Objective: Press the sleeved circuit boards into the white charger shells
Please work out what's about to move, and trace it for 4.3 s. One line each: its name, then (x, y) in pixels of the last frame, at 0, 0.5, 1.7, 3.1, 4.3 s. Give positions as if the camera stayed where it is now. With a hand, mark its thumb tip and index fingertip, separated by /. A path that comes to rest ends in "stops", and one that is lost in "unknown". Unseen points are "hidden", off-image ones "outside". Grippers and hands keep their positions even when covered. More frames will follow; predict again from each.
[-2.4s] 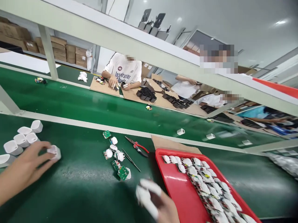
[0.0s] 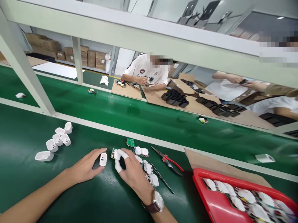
white charger shell: (103, 159) (106, 163) (107, 163) (106, 170) (106, 172)
white-sleeved circuit board: (115, 154) (114, 163) (108, 162) (113, 167) (112, 171)
left hand: (102, 166)/(107, 149) (104, 166)/(110, 149) (105, 167)/(106, 160) (105, 171)/(115, 167) (106, 174)/(111, 168)
right hand: (121, 161)/(116, 152) (120, 169)/(115, 157) (113, 169)/(109, 158) (117, 169)/(115, 170) (115, 171)/(109, 165)

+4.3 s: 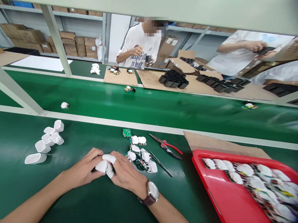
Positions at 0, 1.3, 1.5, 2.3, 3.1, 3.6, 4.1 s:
white charger shell: (102, 166) (83, 165) (81, 165) (89, 163) (115, 142) (123, 127) (132, 111)
white charger shell: (59, 126) (59, 126) (59, 126) (59, 126) (59, 126) (87, 135) (114, 144)
white-sleeved circuit board: (107, 165) (101, 159) (100, 159) (102, 161) hidden hidden hidden
left hand: (102, 169)/(107, 163) (98, 162)/(102, 151) (97, 162)/(103, 151) (99, 166)/(104, 162) (104, 134)/(101, 135) unknown
right hand: (111, 165)/(103, 160) (109, 165)/(102, 157) (109, 164)/(101, 157) (107, 164)/(100, 158) (136, 147)/(133, 143) (130, 148)/(136, 143) (131, 149)/(131, 142)

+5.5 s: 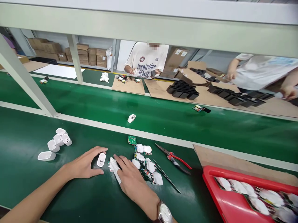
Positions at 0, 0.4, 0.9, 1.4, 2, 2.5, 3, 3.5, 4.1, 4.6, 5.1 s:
white charger shell: (101, 160) (99, 159) (104, 163) (104, 164) (108, 166) (110, 167) (117, 170) (119, 146) (107, 119) stops
white charger shell: (67, 139) (67, 139) (67, 139) (67, 139) (67, 139) (67, 139) (67, 139) (67, 139) (66, 140) (100, 158) (102, 156)
white-sleeved circuit board: (132, 140) (132, 140) (132, 140) (132, 140) (132, 140) (132, 140) (132, 140) (132, 140) (117, 155) (111, 161) (113, 162)
left hand: (101, 171)/(107, 150) (104, 173)/(107, 148) (104, 165)/(111, 157) (107, 169)/(113, 158) (102, 172)/(110, 165) (103, 170)/(110, 167) (107, 171)/(112, 174) (110, 140)/(106, 140) (77, 137)/(69, 134) (99, 163)/(101, 162) (100, 163)/(106, 147)
right hand: (121, 174)/(113, 170) (121, 166)/(118, 154) (117, 171)/(113, 161) (113, 172)/(110, 161) (109, 173)/(106, 167) (113, 171)/(110, 169) (125, 168)/(116, 156) (134, 154)/(131, 147) (120, 155)/(118, 155) (124, 171)/(114, 168) (122, 171)/(113, 165)

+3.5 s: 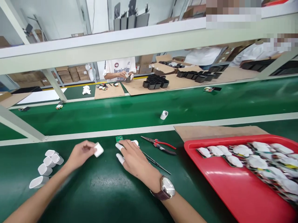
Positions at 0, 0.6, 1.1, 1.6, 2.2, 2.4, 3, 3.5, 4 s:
white charger shell: (98, 149) (138, 126) stops
white charger shell: (57, 159) (56, 160) (90, 167) (92, 165) (91, 164) (91, 165) (89, 169) (94, 170) (95, 168)
white-sleeved circuit board: (119, 139) (107, 159) (104, 167) (105, 167) (105, 170) (101, 167) (98, 169) (102, 172) hidden
left hand: (96, 147)/(94, 148) (66, 154)/(59, 153) (91, 172)/(92, 170) (94, 172)/(96, 155) (94, 171)/(95, 153) (94, 171)/(95, 154) (95, 173)/(98, 156) (98, 178)/(103, 172) (98, 170)/(98, 174)
right hand: (120, 153)/(116, 147) (108, 158)/(107, 159) (116, 172)/(107, 173) (115, 173)/(106, 170) (117, 172)/(106, 169) (109, 169)/(102, 164) (109, 173)/(104, 177) (106, 175)/(100, 171) (112, 163)/(107, 156)

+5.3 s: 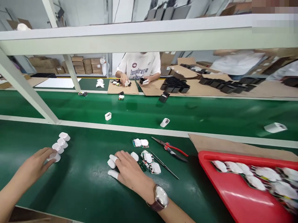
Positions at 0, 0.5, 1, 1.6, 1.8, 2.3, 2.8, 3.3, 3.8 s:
white charger shell: (54, 157) (54, 157) (88, 154) (104, 150) (106, 154) (105, 156) (110, 159) (110, 158) (108, 153)
white-sleeved circuit board: (112, 163) (113, 161) (113, 161) (116, 154) (113, 155) (110, 157) (111, 161) (112, 161) hidden
left hand: (53, 158)/(54, 157) (50, 163)/(49, 155) (87, 157)/(87, 156) (106, 158)/(104, 146) (106, 160)/(106, 146) (107, 161)/(108, 149) (108, 164)/(110, 150) (106, 163)/(111, 161) (106, 151)/(106, 154)
right hand: (115, 168)/(115, 165) (118, 169)/(113, 164) (119, 169)/(117, 166) (123, 162)/(117, 157) (120, 160)/(114, 152) (121, 163)/(114, 162) (119, 165)/(111, 162) (114, 163)/(111, 157) (128, 151)/(126, 148)

